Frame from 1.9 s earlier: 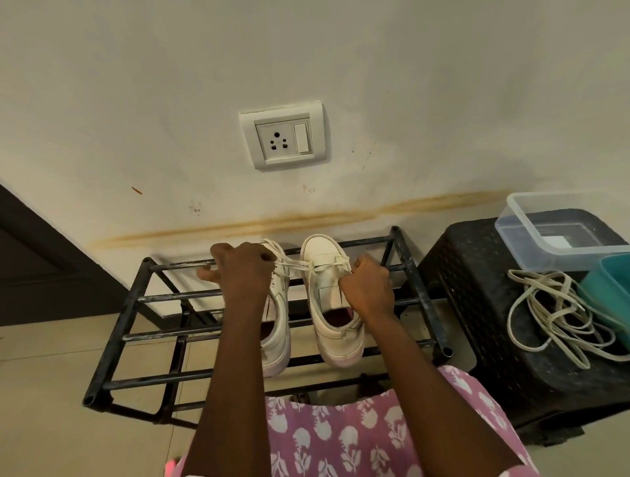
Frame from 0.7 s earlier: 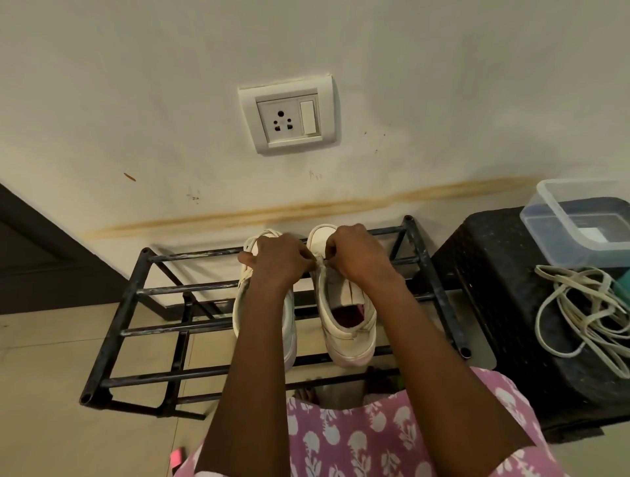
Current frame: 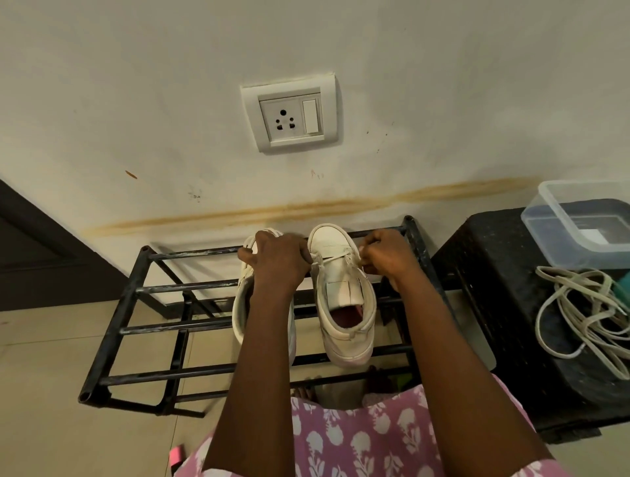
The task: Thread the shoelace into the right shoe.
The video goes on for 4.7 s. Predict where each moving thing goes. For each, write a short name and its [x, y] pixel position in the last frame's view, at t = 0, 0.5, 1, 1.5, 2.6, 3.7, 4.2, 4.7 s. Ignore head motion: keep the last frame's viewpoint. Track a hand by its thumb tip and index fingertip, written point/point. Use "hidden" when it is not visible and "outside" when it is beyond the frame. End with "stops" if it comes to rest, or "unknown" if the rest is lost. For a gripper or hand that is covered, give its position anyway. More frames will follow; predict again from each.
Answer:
white shoelace: [333, 259] [331, 257] [333, 257] [331, 256] [323, 223] [374, 208] [343, 199] [328, 195]
left hand: [303, 262]/[309, 261] [304, 251]/[293, 267] [319, 249]/[303, 255] [313, 246]/[309, 257] [327, 233]/[328, 224] [309, 239]/[318, 209] [323, 199]/[322, 200] [255, 199]/[252, 200]
right hand: [365, 254]/[357, 251] [365, 250]/[347, 247] [367, 250]/[353, 243] [360, 245]/[348, 240] [321, 208]/[317, 208] [402, 181]/[396, 184] [354, 186]/[354, 187] [404, 186]/[405, 187]

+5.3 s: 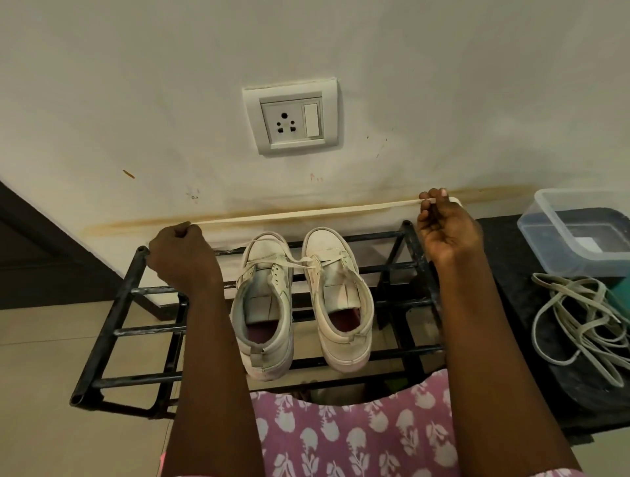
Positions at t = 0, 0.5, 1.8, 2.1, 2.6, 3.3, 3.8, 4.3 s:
white shoelace: [310, 212] [353, 242] [342, 248] [349, 256] [351, 258] [352, 259] [372, 251] [329, 256]
left hand: [182, 227]/[179, 224] [237, 219]/[233, 184] [342, 253]/[342, 252] [334, 257]/[335, 254] [339, 254]/[340, 256] [346, 258]/[343, 256] [320, 250]/[324, 248] [280, 209]/[286, 203]
right hand: [435, 190]/[432, 192] [391, 193]/[393, 185] [356, 260]/[354, 262] [358, 259]/[355, 260] [359, 259]/[353, 259] [358, 258]/[351, 265] [461, 218]/[469, 212] [353, 255]/[347, 252]

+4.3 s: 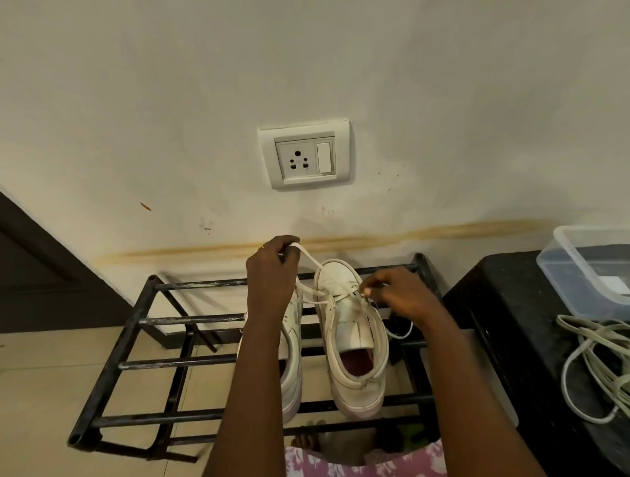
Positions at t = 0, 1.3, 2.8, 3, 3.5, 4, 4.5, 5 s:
white shoelace: [340, 291] [342, 293] [355, 293] [365, 296] [343, 293] [344, 296] [339, 298] [346, 298]
left hand: [290, 243]/[297, 236] [288, 241]/[296, 229] [312, 281]/[320, 271] [295, 291]/[315, 266] [320, 280]/[310, 291] [313, 295]/[311, 296] [291, 279]/[294, 276] [324, 296]/[322, 311]
right hand: [364, 290]/[358, 287] [381, 295]/[375, 300] [406, 291]/[383, 288] [433, 292]/[432, 293] [380, 294]/[373, 293] [370, 290]/[373, 303] [385, 293]/[371, 290] [367, 293]/[363, 291]

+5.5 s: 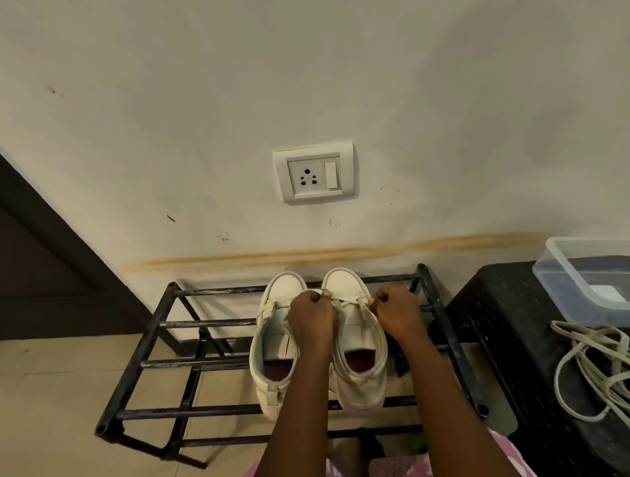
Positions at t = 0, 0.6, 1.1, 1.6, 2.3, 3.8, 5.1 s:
white shoelace: [348, 302] [301, 255] [268, 278] [277, 271] [278, 279] [365, 298] [370, 295]
left hand: [324, 289]/[332, 304] [297, 237]/[303, 237] [257, 229]/[262, 225] [245, 230]/[251, 229] [263, 237]/[268, 233] [351, 301]/[339, 282] [360, 298]/[349, 277]
right hand: [372, 296]/[371, 301] [298, 264]/[295, 259] [285, 276]/[287, 259] [310, 291]/[303, 290] [296, 306]/[291, 301] [379, 300]/[375, 307] [370, 292]/[369, 305]

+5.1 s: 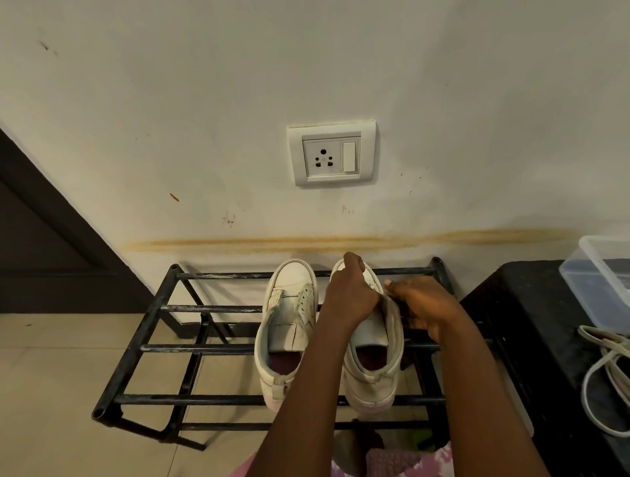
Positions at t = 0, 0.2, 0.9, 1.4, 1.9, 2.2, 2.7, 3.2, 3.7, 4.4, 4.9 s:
white shoelace: [384, 289] [384, 293] [419, 289] [376, 298] [364, 293] [385, 299] [366, 299] [376, 299] [403, 308] [366, 298] [370, 298]
left hand: [373, 292]/[363, 270] [375, 295]/[372, 277] [363, 279]/[375, 283] [333, 244]/[348, 255] [312, 221]/[319, 224] [327, 236]/[337, 247] [326, 278]/[342, 281] [323, 284]/[353, 291] [323, 285]/[354, 292] [353, 280]/[351, 284] [353, 279]/[352, 283]
right hand: [383, 286]/[382, 299] [387, 293]/[384, 299] [528, 265]/[522, 262] [405, 277]/[398, 273] [411, 297]/[401, 296] [484, 289]/[486, 299] [401, 298]/[397, 290] [427, 289]/[419, 293] [472, 313]/[479, 314] [389, 296]/[378, 299] [399, 311]/[395, 320]

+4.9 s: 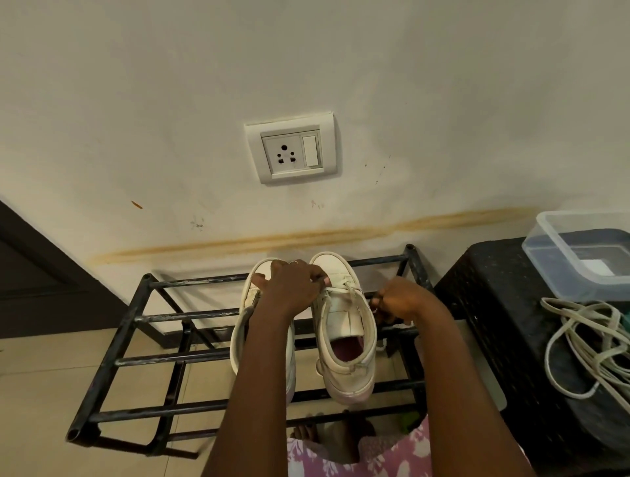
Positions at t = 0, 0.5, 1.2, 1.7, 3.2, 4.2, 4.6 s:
white shoelace: [345, 290] [344, 289] [372, 267] [365, 267] [398, 260] [394, 241] [423, 239]
left hand: [326, 273]/[326, 277] [328, 264]/[333, 265] [361, 270]/[368, 275] [366, 262]/[366, 265] [390, 285]/[386, 281] [396, 255]/[395, 268] [398, 304]/[393, 295]
right hand: [374, 300]/[371, 310] [360, 285]/[354, 287] [371, 254]/[368, 255] [363, 260]/[365, 262] [391, 213]/[391, 207] [381, 222]/[380, 215] [425, 193]/[421, 190]

